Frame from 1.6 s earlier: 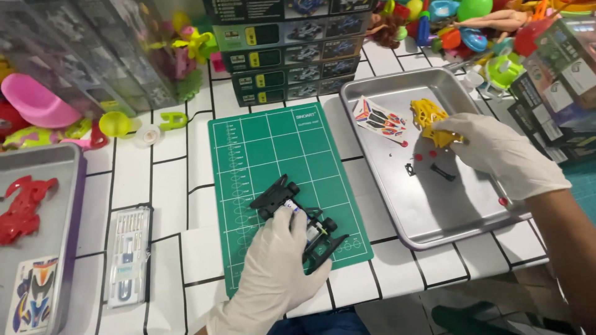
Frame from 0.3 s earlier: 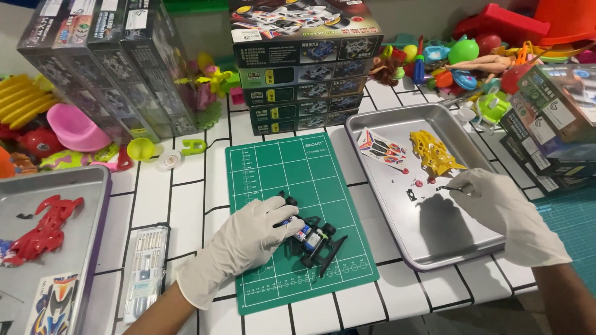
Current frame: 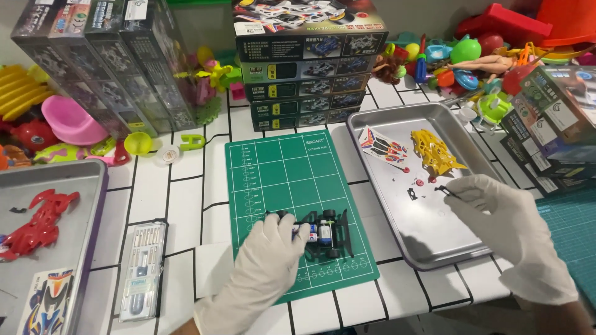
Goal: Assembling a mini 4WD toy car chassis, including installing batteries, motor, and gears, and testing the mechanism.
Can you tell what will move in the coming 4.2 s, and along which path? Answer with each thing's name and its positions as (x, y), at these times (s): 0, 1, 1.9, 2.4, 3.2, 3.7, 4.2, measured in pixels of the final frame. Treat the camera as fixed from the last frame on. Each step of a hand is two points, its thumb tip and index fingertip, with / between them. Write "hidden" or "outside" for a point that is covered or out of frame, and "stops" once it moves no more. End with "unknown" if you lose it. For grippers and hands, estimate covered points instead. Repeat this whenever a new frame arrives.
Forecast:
small black battery clip: (449, 193) (336, 236) hidden hidden (360, 254) (359, 250) (355, 249)
left hand: (291, 244)/(300, 226) (303, 248)/(303, 239) (297, 249)/(317, 236) (305, 246)/(316, 230) (318, 242)/(318, 233) (313, 247)/(314, 237) (305, 249)/(321, 235)
right hand: (451, 207)/(448, 195) (326, 229)/(320, 228) (340, 241)/(329, 236) stops

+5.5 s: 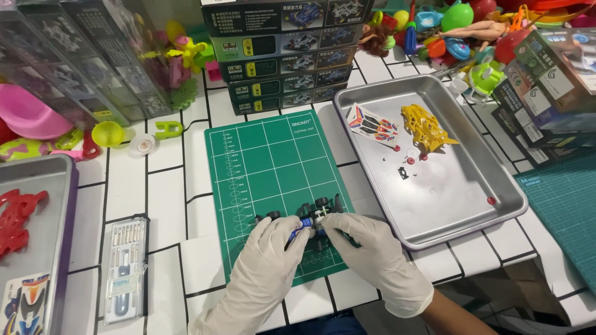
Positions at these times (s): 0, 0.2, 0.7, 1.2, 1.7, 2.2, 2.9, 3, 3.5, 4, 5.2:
black mini 4WD chassis with batteries: (302, 226) (301, 227) (302, 226) (292, 229) (292, 229) (293, 229) (292, 229) (292, 229) (294, 231) stops
small black battery clip: (348, 238) (345, 237) (343, 233) (318, 219) (315, 228) (314, 225) hidden hidden hidden hidden hidden
left hand: (293, 243)/(306, 228) (304, 234)/(303, 232) (303, 244)/(305, 232) (307, 256)/(293, 230) (304, 269)/(303, 236) (297, 258)/(302, 230) (280, 268)/(297, 243) (282, 270)/(296, 247) (275, 261)/(296, 239) (272, 273)/(290, 234) (280, 266)/(289, 231)
right hand: (328, 229)/(324, 225) (327, 228)/(324, 222) (326, 222)/(323, 219) (307, 212)/(308, 217) (305, 234)/(295, 223) (304, 227)/(295, 213) (305, 240)/(293, 228) (301, 242)/(294, 231) (303, 242)/(292, 231) (306, 239)/(294, 232) (301, 246)/(290, 221)

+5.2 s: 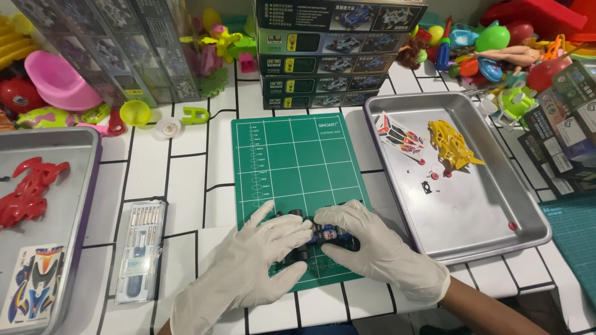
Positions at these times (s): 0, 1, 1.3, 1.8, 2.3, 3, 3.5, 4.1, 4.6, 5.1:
small black battery clip: hidden (319, 227) (316, 226) (311, 232) (311, 222) stops
left hand: (304, 265)/(314, 231) (287, 246)/(279, 190) (285, 215)/(269, 204) (312, 300)/(295, 246) (314, 292)/(288, 209) (314, 285)/(299, 219) (307, 286)/(307, 226) (306, 288)/(306, 231) (307, 289)/(305, 230) (310, 290)/(300, 216)
right hand: (324, 248)/(316, 221) (348, 271)/(347, 207) (339, 295)/(341, 239) (335, 289)/(333, 256) (327, 275)/(330, 214) (326, 254)/(322, 219) (336, 250)/(318, 228) (334, 250)/(314, 227) (333, 247)/(317, 218) (330, 248)/(318, 216)

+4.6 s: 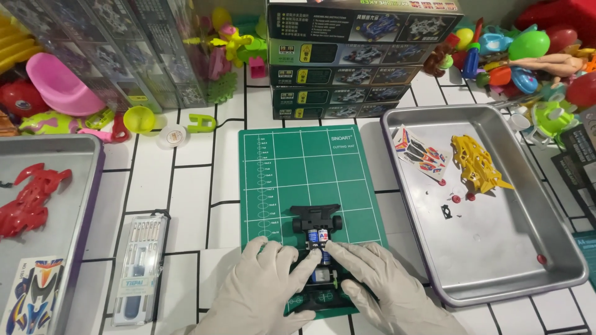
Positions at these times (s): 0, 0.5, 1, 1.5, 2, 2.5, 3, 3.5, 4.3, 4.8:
black mini 4WD chassis with batteries: (319, 256) (319, 258) (319, 260) (319, 264) (322, 264) (314, 251) (330, 261) (325, 272) (323, 294) (323, 296)
small black battery clip: (318, 245) (318, 247) (318, 246) (320, 249) (322, 252) (313, 239) (326, 255) (317, 269) (317, 294) (317, 297)
left hand: (313, 317)/(314, 253) (317, 321)/(309, 239) (317, 322)/(313, 237) (316, 331)/(316, 242) (315, 329)/(306, 237) (302, 304)/(283, 300) (316, 326)/(303, 316) (298, 310)/(305, 227) (299, 321)/(299, 271) (302, 326)/(299, 271)
right hand: (345, 281)/(328, 246) (341, 280)/(330, 244) (339, 284)/(331, 242) (340, 280)/(325, 241) (349, 320)/(351, 255) (346, 299)/(342, 268) (342, 328)/(384, 254) (351, 312)/(352, 248) (349, 307)/(350, 253) (349, 307)/(351, 257)

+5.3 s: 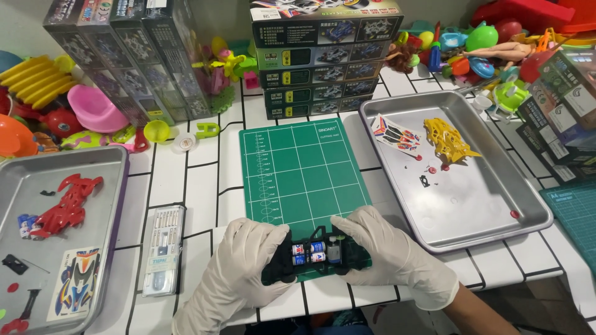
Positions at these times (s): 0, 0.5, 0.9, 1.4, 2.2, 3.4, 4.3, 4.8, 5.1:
black mini 4WD chassis with batteries: (314, 252) (307, 238) (296, 219) (302, 226) (309, 220) (322, 222) (303, 239) stops
small black battery clip: (308, 253) (301, 238) (290, 223) (296, 227) (304, 219) (317, 222) (295, 240) stops
yellow car body shell: (449, 142) (449, 142) (449, 142) (448, 140) (471, 132) (475, 139) (351, 212) (343, 204) (350, 194)
left hand: (295, 270)/(287, 224) (296, 269)/(271, 212) (302, 268)/(252, 210) (279, 262)/(264, 197) (279, 263)/(263, 191) (290, 250)/(285, 199) (280, 274)/(265, 223) (287, 274)/(269, 224) (287, 280)/(261, 225)
right hand: (338, 266)/(334, 217) (335, 275)/(346, 199) (461, 199)/(455, 172) (451, 161)/(468, 145) (489, 155)/(495, 137) (488, 178)/(538, 131) (384, 226)/(372, 190) (378, 223)/(361, 180) (382, 212)/(368, 167)

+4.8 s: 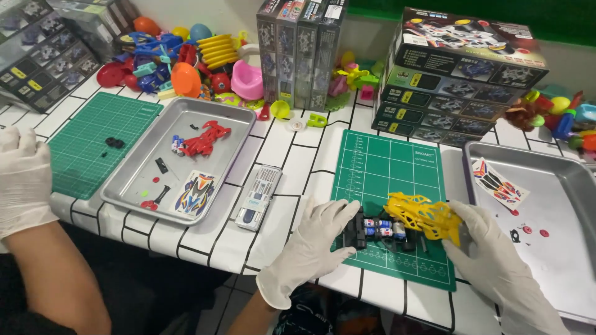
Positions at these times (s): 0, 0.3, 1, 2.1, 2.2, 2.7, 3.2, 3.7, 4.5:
black mini 4WD chassis with batteries: (382, 230) (382, 227) (379, 211) (376, 206) (377, 205) (379, 205) (369, 201) (365, 201) (396, 203)
small black battery clip: (376, 228) (380, 226) (376, 212) (371, 205) (371, 205) (374, 205) (363, 200) (360, 200) (391, 201)
yellow car body shell: (424, 217) (435, 209) (458, 188) (474, 186) (474, 186) (472, 185) stops
left hand: (355, 251)/(357, 203) (355, 255)/(356, 197) (355, 243)/(358, 198) (339, 226)/(347, 184) (339, 227)/(347, 183) (339, 220)/(348, 184) (328, 212)/(344, 176) (332, 221)/(340, 178) (363, 222)/(365, 177)
right hand: (451, 248)/(449, 202) (460, 239)/(462, 192) (478, 219)/(489, 181) (489, 214)/(517, 185) (490, 214)/(517, 184) (490, 214)/(516, 183) (489, 215)/(514, 184) (484, 215)/(505, 183) (486, 215)/(511, 182)

